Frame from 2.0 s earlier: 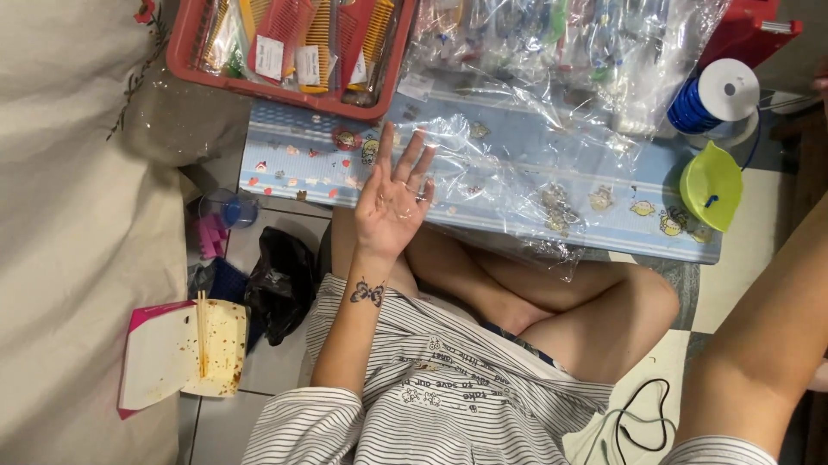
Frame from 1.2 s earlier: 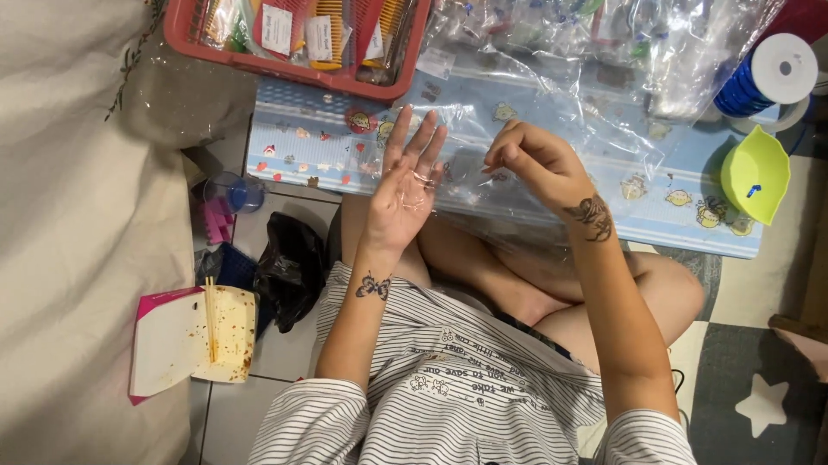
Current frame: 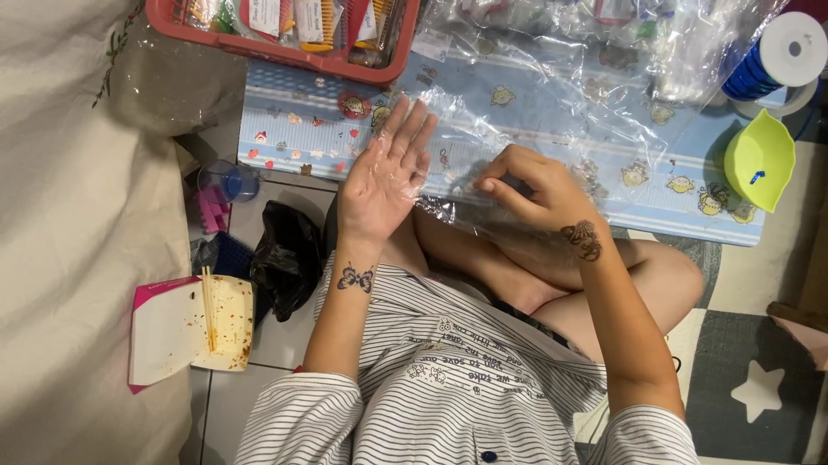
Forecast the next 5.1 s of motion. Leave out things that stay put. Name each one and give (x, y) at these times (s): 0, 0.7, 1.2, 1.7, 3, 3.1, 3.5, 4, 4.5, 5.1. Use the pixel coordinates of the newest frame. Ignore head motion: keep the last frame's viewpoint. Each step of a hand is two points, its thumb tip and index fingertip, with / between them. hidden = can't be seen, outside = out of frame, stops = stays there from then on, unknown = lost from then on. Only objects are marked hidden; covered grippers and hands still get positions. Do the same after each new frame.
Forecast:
left hand: (376, 142)/(404, 101) (377, 232)/(391, 190) (430, 164)/(454, 131) (431, 181)/(449, 162) (431, 173)/(430, 177) (435, 175)/(435, 176) (437, 181)/(448, 165) (437, 175)/(446, 168) (448, 288)/(460, 278) (443, 295)/(444, 298)
right hand: (485, 184)/(482, 185) (484, 182)/(483, 183) (488, 185)/(486, 188) (487, 188)/(481, 189) (490, 205)/(482, 202) (487, 207)/(482, 190) (470, 199)/(469, 141) (461, 222)/(470, 154) (454, 308)/(460, 297) (461, 305)/(458, 266)

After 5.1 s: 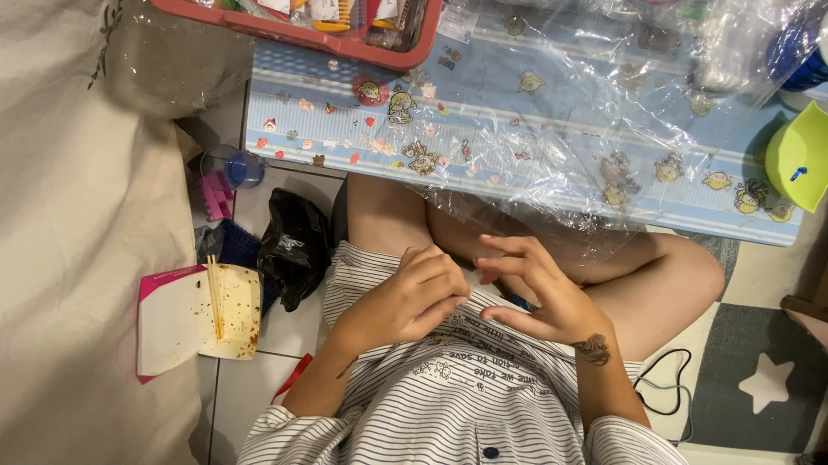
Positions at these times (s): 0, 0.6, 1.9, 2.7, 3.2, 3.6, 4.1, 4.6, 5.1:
large clear plastic bag: (550, 139) (550, 139) (550, 139) (553, 142) (549, 143) (555, 156) (550, 136) (541, 131) (537, 130)
left hand: (464, 301)/(465, 304) (443, 292)/(450, 290) (420, 255)/(425, 219) (424, 240)/(425, 177) (444, 246)/(423, 171) (410, 237)/(414, 178) (394, 176)/(417, 131) (363, 150)/(396, 104) (371, 155)/(398, 104)
right hand: (483, 312)/(481, 271) (463, 289)/(455, 264) (451, 215)/(458, 175) (494, 243)/(550, 201) (500, 264)/(544, 233) (476, 279)/(486, 257) (491, 264)/(532, 215) (498, 227)/(530, 176) (508, 221)/(534, 172)

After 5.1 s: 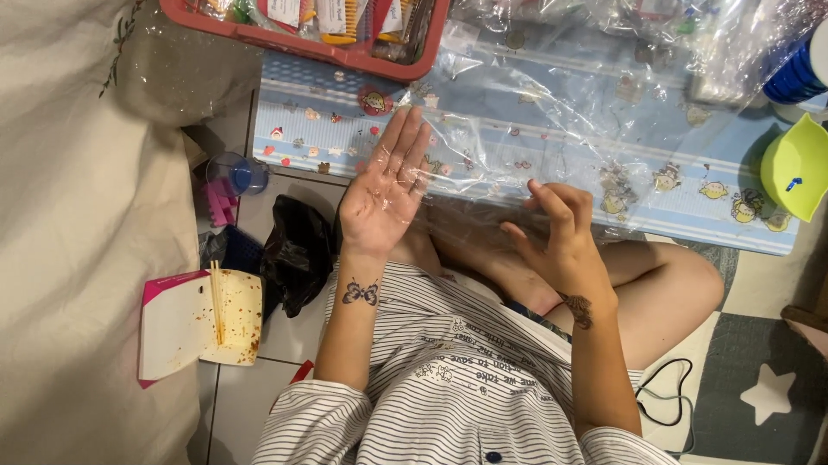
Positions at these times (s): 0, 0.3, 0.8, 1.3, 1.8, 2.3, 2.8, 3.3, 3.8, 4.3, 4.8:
large clear plastic bag: (537, 139) (534, 141) (526, 147) (518, 146) stops
left hand: (376, 162)/(403, 113) (383, 176)/(406, 121) (394, 190)/(414, 130) (392, 189)/(414, 132) (365, 182)/(407, 131) (371, 181)/(405, 128) (385, 180)/(408, 132) (385, 184)/(410, 135) (395, 188)/(416, 138) (394, 191)/(417, 142) (401, 191)/(425, 154)
right hand: (509, 227)/(534, 179) (511, 233)/(537, 174) (459, 210)/(466, 132) (416, 183)/(429, 92) (407, 177)/(421, 91) (406, 177)/(423, 92) (398, 175)/(419, 94) (397, 174)/(418, 96) (400, 178)/(421, 92) (405, 182)/(411, 101) (407, 193)/(413, 102)

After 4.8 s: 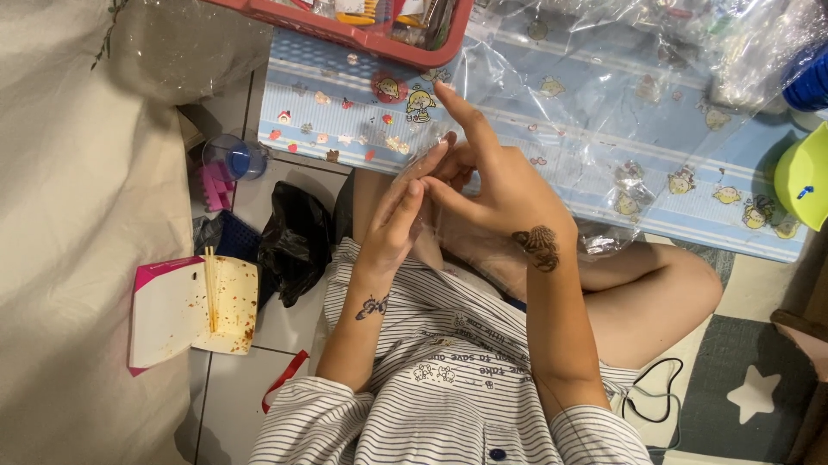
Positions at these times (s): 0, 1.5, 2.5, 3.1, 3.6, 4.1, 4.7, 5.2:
left hand: (421, 184)/(446, 145) (434, 212)/(438, 137) (432, 197)/(446, 146) (419, 192)/(439, 137) (413, 187)/(421, 129) (425, 192)/(424, 128) (448, 206)/(427, 138) (453, 213)/(440, 144)
right hand: (427, 186)/(440, 89) (444, 189)/(459, 100) (441, 201)/(452, 114) (450, 209)/(462, 124) (441, 228)/(459, 144) (448, 226)/(463, 145) (459, 223)/(475, 153) (453, 196)/(505, 117)

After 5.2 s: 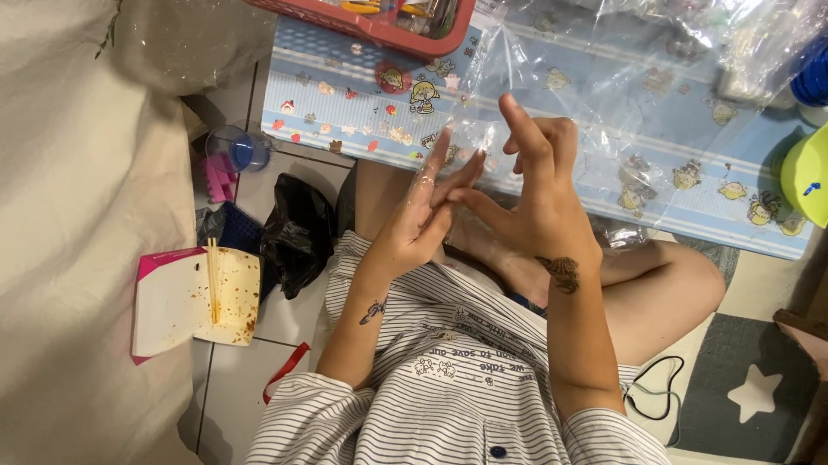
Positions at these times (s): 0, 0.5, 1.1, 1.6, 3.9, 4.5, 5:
large clear plastic bag: (556, 137) (566, 137) (575, 138) (583, 141) (537, 152) (547, 157) (543, 159)
left hand: (455, 205)/(443, 134) (462, 228)/(454, 154) (461, 230)/(469, 160) (412, 202)/(456, 141) (434, 204)/(442, 149) (425, 208)/(435, 159) (429, 209)/(443, 161)
right hand: (455, 187)/(508, 107) (449, 200)/(521, 102) (453, 187)/(535, 105) (473, 187)/(543, 123) unknown

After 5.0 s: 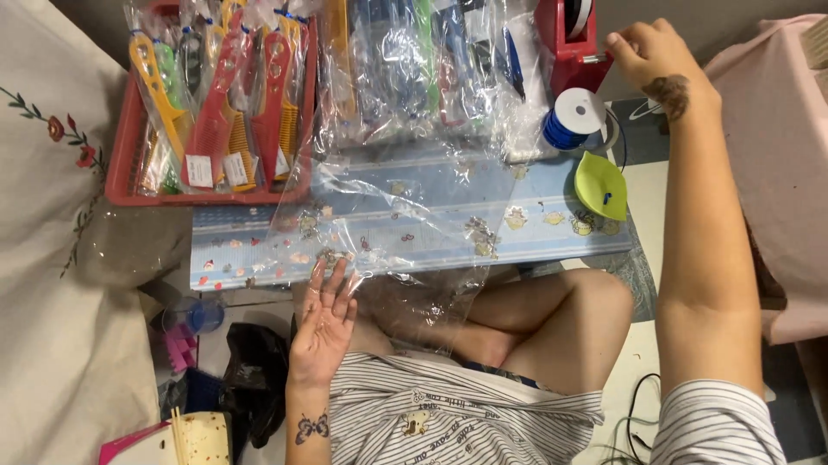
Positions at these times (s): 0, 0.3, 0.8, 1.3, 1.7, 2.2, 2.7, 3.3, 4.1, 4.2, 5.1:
large clear plastic bag: (395, 239) (391, 239) (392, 241) (393, 244) (393, 243) (398, 238) (380, 239) (376, 234) (381, 231) stops
left hand: (319, 302)/(322, 263) (317, 299)/(320, 261) (319, 304)/(320, 265) (323, 309)/(326, 269) (324, 308)/(327, 269) (324, 309)/(326, 270) (309, 299)/(314, 257) (330, 300)/(318, 253) (312, 288)/(318, 269) (315, 290)/(321, 260) (310, 279)/(322, 243)
right hand: (612, 42)/(616, 46) (594, 42)/(603, 60) (610, 31)/(604, 50) (605, 53)/(612, 80) (592, 71)/(608, 91) (591, 71)/(613, 87) (594, 70)/(604, 83) (580, 84)/(577, 73) (360, 299)/(351, 299) (356, 297)/(344, 295) (355, 291)/(341, 276)

